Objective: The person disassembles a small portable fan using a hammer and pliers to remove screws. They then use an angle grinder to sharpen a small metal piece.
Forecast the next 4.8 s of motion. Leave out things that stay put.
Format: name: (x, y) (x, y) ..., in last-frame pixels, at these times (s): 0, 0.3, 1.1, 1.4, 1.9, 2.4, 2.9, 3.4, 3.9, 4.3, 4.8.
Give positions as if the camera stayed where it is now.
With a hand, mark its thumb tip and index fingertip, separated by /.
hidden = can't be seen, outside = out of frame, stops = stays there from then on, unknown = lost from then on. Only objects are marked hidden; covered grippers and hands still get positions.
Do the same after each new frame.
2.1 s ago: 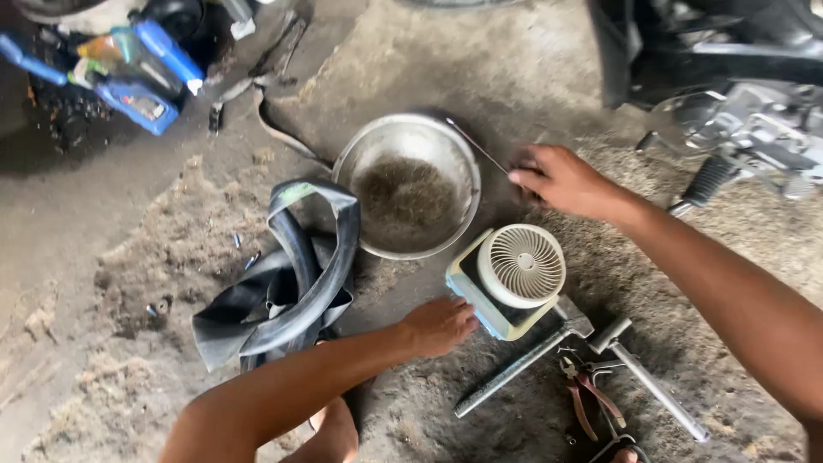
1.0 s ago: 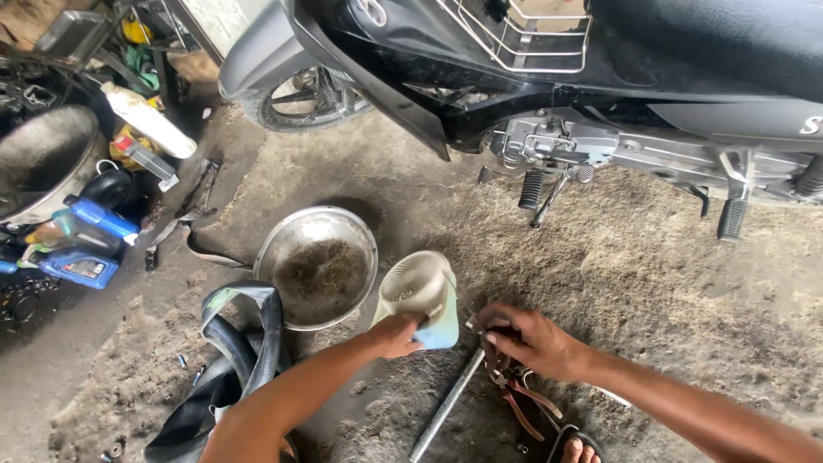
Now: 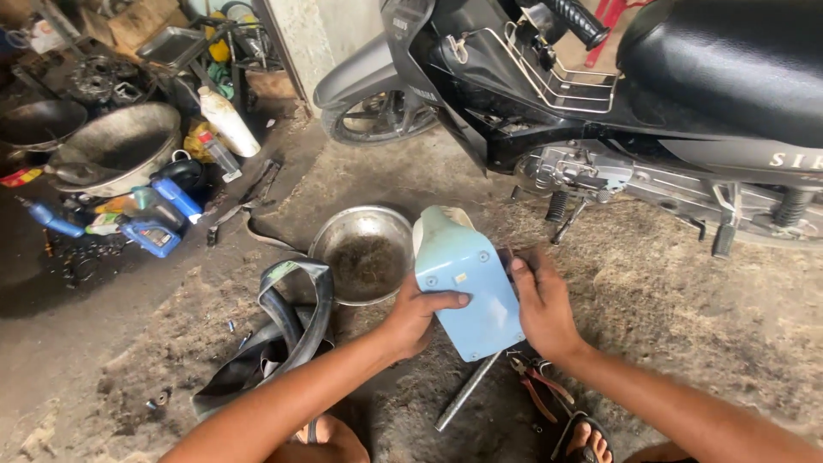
small white and light-blue portable fan: (463, 283) (470, 296) (440, 272) (435, 266) (402, 246) (389, 248) (396, 266) (396, 283) (392, 267) (393, 276) (391, 276)
thin screwdriver with dark handle: (505, 260) (510, 267) (471, 312) (467, 310) (462, 311) (462, 306) (464, 321) (454, 320) (464, 318) (466, 310) (452, 321)
left hand: (471, 305)/(461, 272) (471, 311)/(467, 277) (452, 292)/(444, 260) (453, 289)/(442, 257) (441, 283)/(423, 243) (435, 284)/(402, 242) (437, 298)/(423, 260) (438, 304)/(418, 269) (438, 298)/(413, 258) (435, 302)/(410, 264) (437, 306)/(414, 268)
right hand: (517, 263)/(504, 272) (520, 267)/(503, 282) (489, 333)/(475, 303) (486, 335)/(472, 303) (478, 327)/(464, 309) (464, 319)/(463, 316) (474, 336)/(471, 322) (482, 333)/(458, 326) (467, 329)/(463, 317) (468, 323)/(460, 317) (476, 337)/(449, 312)

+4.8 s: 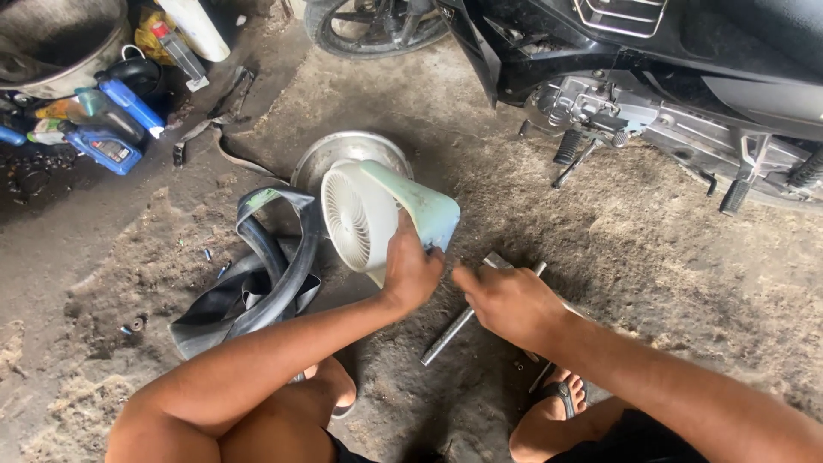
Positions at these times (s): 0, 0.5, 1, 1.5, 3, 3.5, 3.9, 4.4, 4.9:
small white and light-blue portable fan: (388, 215) (432, 199) (457, 158) (430, 174) (447, 207) (439, 227) (419, 247) (385, 276) (392, 270)
thin screwdriver with dark handle: (454, 268) (469, 247) (495, 234) (501, 257) (494, 268) (486, 267) (574, 257) (518, 304) (513, 295)
left hand: (438, 250)/(414, 207) (431, 234)/(441, 182) (475, 146)/(468, 136) (451, 192)/(446, 170) (457, 212)/(454, 196) (459, 204)/(444, 204) (472, 287)/(452, 279) (420, 320)/(407, 317) (492, 265)/(494, 265)
right hand: (478, 285)/(452, 258) (483, 256)/(464, 245) (506, 240)/(491, 237) (501, 257)/(502, 259) (505, 283)/(498, 280) (512, 278)/(496, 265) (573, 262)/(578, 264) (520, 301)/(523, 292) (512, 297)/(511, 295)

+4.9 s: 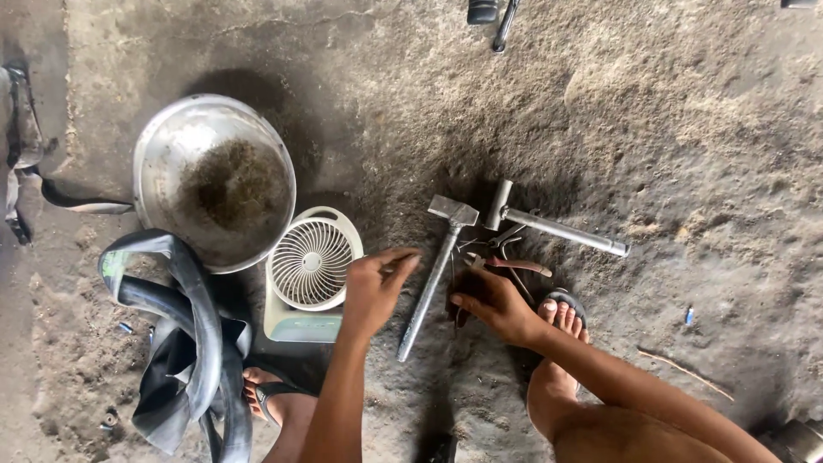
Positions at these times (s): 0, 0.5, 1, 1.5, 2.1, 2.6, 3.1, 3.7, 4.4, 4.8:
thin screwdriver with dark handle: (457, 293) (460, 284) (464, 273) (451, 260) (439, 250) stops
metal hammer with round head: (556, 229) (556, 229) (556, 229) (555, 232) (528, 222) (495, 242) (493, 233) (494, 244) (486, 222) (492, 229)
left hand: (414, 262)/(421, 256) (460, 267)/(456, 249) (462, 287)/(460, 280) (453, 268)/(464, 280) (437, 263)/(443, 272) (430, 260)/(437, 274) stops
right hand: (455, 298)/(454, 292) (462, 295)/(460, 296) (463, 266)/(464, 268) (520, 230)/(534, 215) (525, 234)/(537, 247) (485, 249)/(500, 248) (487, 242)/(497, 240) (485, 258)/(501, 249) (476, 237)/(497, 239) (485, 243)/(504, 242)

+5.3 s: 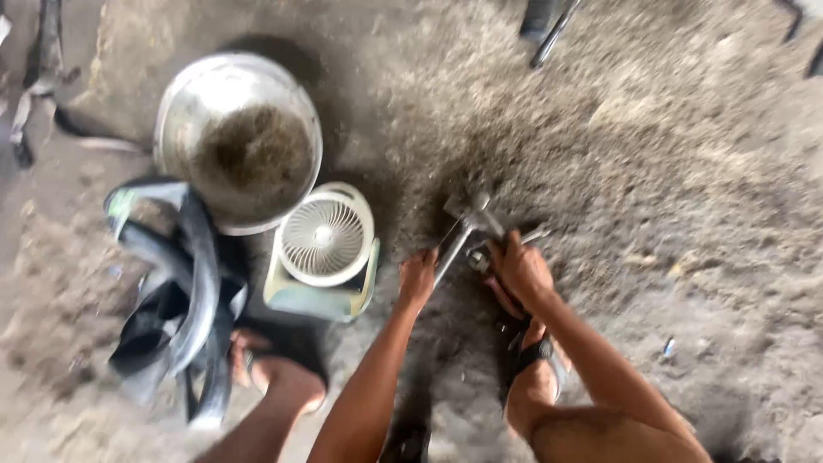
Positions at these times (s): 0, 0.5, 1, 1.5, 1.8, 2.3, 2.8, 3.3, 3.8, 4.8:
small white and light-blue portable fan: (323, 253) (323, 253) (323, 253) (323, 253) (323, 253) (323, 253) (323, 253) (323, 253) (323, 253) (349, 276)
thin screwdriver with dark handle: (444, 239) (442, 241) (443, 242) (445, 234) (463, 225) (491, 245) (507, 255) (489, 298) (501, 288) (542, 268)
metal hammer with round head: (499, 233) (494, 241) (529, 219) (578, 239) (595, 257) stops
left hand: (438, 256)/(436, 268) (434, 251)/(438, 268) (435, 254)/(438, 269) (432, 245)/(441, 259) (446, 247)/(460, 260) (473, 273)/(480, 272) (465, 270)/(469, 255) (512, 298)/(515, 289) (435, 248)/(423, 234) (380, 287)/(367, 268)
right hand: (489, 249)/(505, 251) (494, 261)/(510, 254) (514, 228)/(524, 243) (567, 244)/(587, 247) (531, 229)/(540, 229) (493, 259)/(491, 242) (500, 282)/(495, 271) (497, 303)/(487, 296) (490, 297)/(485, 284) (540, 281)/(533, 262)

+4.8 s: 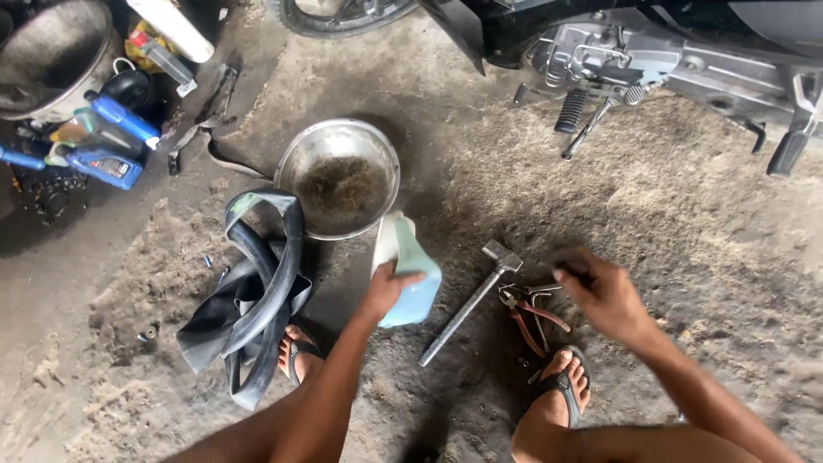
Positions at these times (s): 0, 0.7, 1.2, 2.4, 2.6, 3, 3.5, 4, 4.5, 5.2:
small white and light-blue portable fan: (406, 273) (457, 210) (435, 220) (428, 238) (429, 250) (424, 262) (409, 222) (419, 240) (412, 256) (414, 232)
thin screwdriver with dark handle: (561, 266) (438, 283) (421, 288) (451, 298) (451, 303) (448, 314) (445, 307) (452, 309) (451, 307) (459, 296)
left hand: (431, 281)/(420, 272) (379, 212)/(407, 183) (359, 209)/(398, 182) (410, 225)/(416, 222) (420, 227)/(423, 230) (425, 234)/(427, 239) (396, 211)/(401, 211) (421, 227)/(424, 229) (422, 232)/(425, 239) (403, 225)/(408, 221)
right hand: (559, 276)/(554, 262) (461, 310)/(462, 291) (442, 315)/(448, 288) (469, 322)/(459, 297) (469, 331)/(461, 315) (466, 332)/(454, 321) (447, 311)/(462, 311) (466, 327)/(449, 300) (468, 325)/(458, 314) (457, 305)/(464, 306)

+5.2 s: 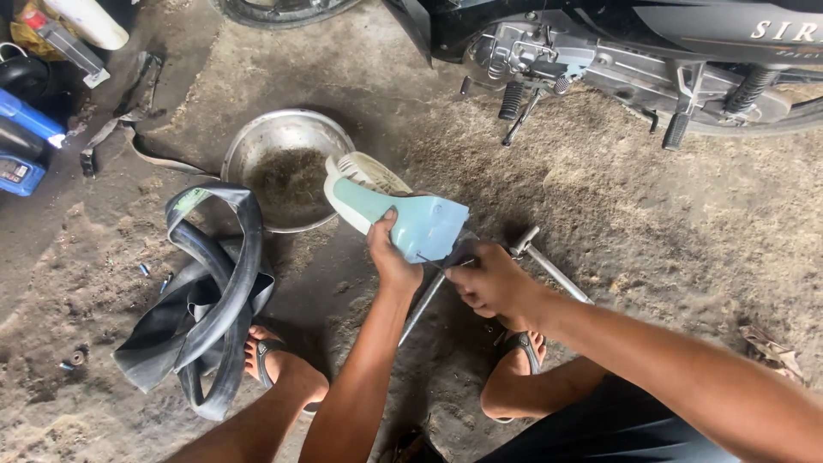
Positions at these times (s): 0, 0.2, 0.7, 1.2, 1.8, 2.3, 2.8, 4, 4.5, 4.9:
small white and light-blue portable fan: (396, 210) (407, 227) (397, 231) (396, 212) (375, 187) (409, 183) (457, 185) (460, 241) (454, 241) (425, 173)
thin screwdriver with dark handle: (447, 262) (449, 274) (437, 267) (484, 189) (476, 244) (499, 236) (559, 151) (500, 188) (505, 192) (514, 149)
left hand: (395, 197)/(395, 196) (400, 213)/(402, 215) (391, 207)/(392, 206) (317, 183)/(336, 172) (292, 186)/(315, 165) (334, 197)/(355, 176) (390, 217)/(411, 198) (464, 256)/(453, 220) (453, 238)/(439, 215) (470, 243)/(464, 213)
right hand: (447, 270)/(452, 271) (451, 290)/(447, 279) (457, 277)/(445, 271) (485, 203)/(488, 197) (475, 196)/(454, 214) (500, 176)/(493, 211) (543, 142)/(530, 177) (466, 198)/(485, 204) (473, 191)/(488, 203) (499, 150)/(499, 169)

